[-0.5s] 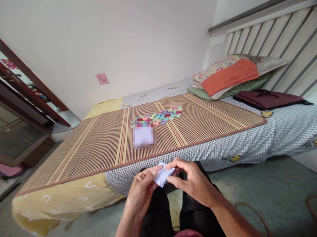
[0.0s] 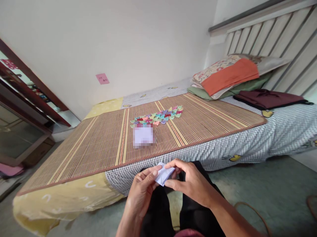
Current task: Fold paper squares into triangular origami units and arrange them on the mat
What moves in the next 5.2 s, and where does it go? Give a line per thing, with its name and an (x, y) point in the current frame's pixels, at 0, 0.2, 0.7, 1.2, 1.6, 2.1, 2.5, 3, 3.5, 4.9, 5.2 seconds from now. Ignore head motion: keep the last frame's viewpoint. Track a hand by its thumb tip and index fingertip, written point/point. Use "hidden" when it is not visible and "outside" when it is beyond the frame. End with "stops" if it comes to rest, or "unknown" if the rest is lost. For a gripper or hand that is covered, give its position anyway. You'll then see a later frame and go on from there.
folded lavender origami paper: (164, 174) (164, 174) (164, 175) (165, 176) (163, 177) (167, 186) (169, 187) (173, 192) (170, 188) (171, 186) (171, 184)
left hand: (158, 170)/(162, 167) (158, 169)/(162, 166) (158, 169)/(162, 167) (159, 170)/(164, 168) (164, 172)/(163, 179) (167, 175)/(164, 186) (169, 179)/(168, 188) (173, 186)/(171, 192) (171, 179)/(167, 188) (168, 175)/(159, 180) (167, 174)/(159, 162)
right hand: (167, 182)/(165, 171) (166, 183)/(164, 171) (168, 181)/(164, 171) (167, 170)/(168, 177) (166, 172)/(173, 180) (167, 174)/(172, 179) (167, 175)/(173, 178) (168, 175)/(176, 181) (170, 174)/(177, 181) (168, 171)/(172, 168) (169, 168)/(172, 172)

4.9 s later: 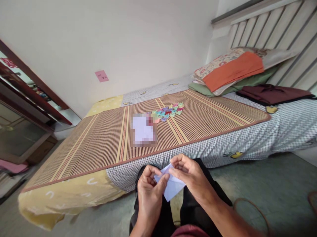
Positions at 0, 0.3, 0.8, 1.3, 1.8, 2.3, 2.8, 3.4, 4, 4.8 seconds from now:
folded lavender origami paper: (171, 184) (171, 182) (175, 188) (170, 179) (172, 179) (177, 183) (177, 184) (176, 183) (181, 177) (174, 182)
left hand: (168, 173)/(159, 178) (167, 172)/(160, 160) (177, 178)/(171, 185) (167, 170)/(164, 178) (170, 171)/(167, 178) (177, 174)/(172, 183) (174, 173)/(171, 185) (182, 177)/(174, 188) (174, 175)/(176, 185) (173, 174)/(172, 177)
right hand: (169, 170)/(172, 166) (169, 166)/(172, 170) (170, 171)/(171, 174) (167, 175)/(179, 180) (178, 163)/(182, 174) (174, 165)/(177, 177) (174, 167)/(174, 177) (174, 166)/(178, 176) (179, 161)/(182, 170) (176, 166)/(183, 176)

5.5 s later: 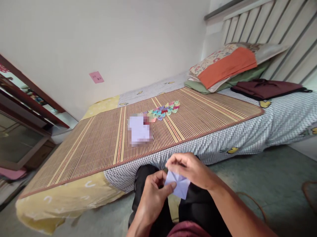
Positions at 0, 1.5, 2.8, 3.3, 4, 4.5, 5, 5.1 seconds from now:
folded lavender origami paper: (178, 184) (166, 170) (162, 168) (161, 171) stops
left hand: (177, 180)/(169, 186) (167, 171)/(165, 173) (162, 176)/(165, 175) (162, 173)/(154, 162) (164, 171)/(159, 163) (165, 168)/(166, 172) (164, 167)/(166, 175) (163, 167)/(165, 175)
right hand: (171, 164)/(171, 167) (169, 168)/(172, 174) (168, 171)/(174, 176) (169, 169)/(176, 176) (169, 167)/(175, 175) (169, 167)/(175, 175) (169, 167)/(175, 174) (169, 166)/(174, 171)

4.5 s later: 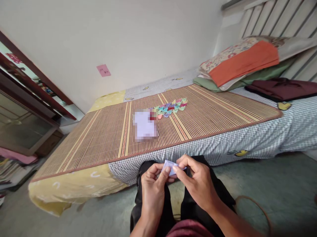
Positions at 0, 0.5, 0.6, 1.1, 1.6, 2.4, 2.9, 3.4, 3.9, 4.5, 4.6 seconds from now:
folded lavender origami paper: (170, 168) (170, 168) (169, 168) (169, 167) (170, 168) (165, 168) (171, 173) (174, 169) stops
left hand: (172, 166)/(172, 169) (170, 164)/(172, 172) (169, 165)/(171, 173) (166, 164)/(168, 172) (169, 166)/(171, 172) (162, 165)/(163, 174) (177, 174)/(173, 180) (171, 169)/(174, 176) (167, 167)/(172, 173) (170, 173)/(169, 170) (171, 174)/(170, 172)
right hand: (176, 165)/(182, 173) (175, 165)/(181, 172) (175, 164)/(180, 170) (170, 168)/(177, 176) (174, 166)/(185, 179) (183, 159)/(187, 173) (175, 163)/(177, 172) (180, 160)/(180, 168) stops

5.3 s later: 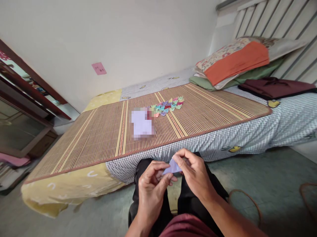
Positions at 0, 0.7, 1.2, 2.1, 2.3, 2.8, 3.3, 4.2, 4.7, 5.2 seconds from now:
folded lavender origami paper: (173, 167) (175, 165) (178, 162) (175, 162) (174, 162) (166, 163) (167, 163) (164, 163) (166, 172) (171, 165)
left hand: (172, 173)/(168, 168) (168, 171)/(170, 172) (168, 166)/(176, 168) (173, 163)/(179, 168) (174, 164)/(179, 167) (171, 163)/(169, 173) (170, 163)/(170, 171) (169, 163)/(167, 171) (178, 170)/(170, 182) (173, 169)/(174, 177)
right hand: (174, 155)/(176, 164) (175, 152)/(177, 161) (177, 149)/(178, 158) (178, 152)/(179, 160) (177, 152)/(179, 161) (170, 161)/(172, 167) (169, 164)/(178, 174) (174, 161)/(180, 173) (170, 162)/(173, 170) (174, 156)/(178, 167)

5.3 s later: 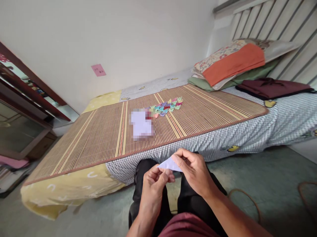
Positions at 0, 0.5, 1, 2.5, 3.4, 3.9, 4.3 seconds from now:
folded lavender origami paper: (170, 165) (168, 175) (156, 176) (160, 158) (160, 154) stops
left hand: (171, 169)/(172, 176) (165, 178)/(168, 188) (163, 179)/(163, 183) (159, 150)/(156, 159) (157, 148)/(158, 149) stops
right hand: (172, 155)/(176, 166) (171, 165)/(176, 176) (157, 165)/(162, 174) (168, 149)/(175, 156) (161, 151)/(166, 156) (161, 152)/(166, 156) (165, 149)/(166, 154)

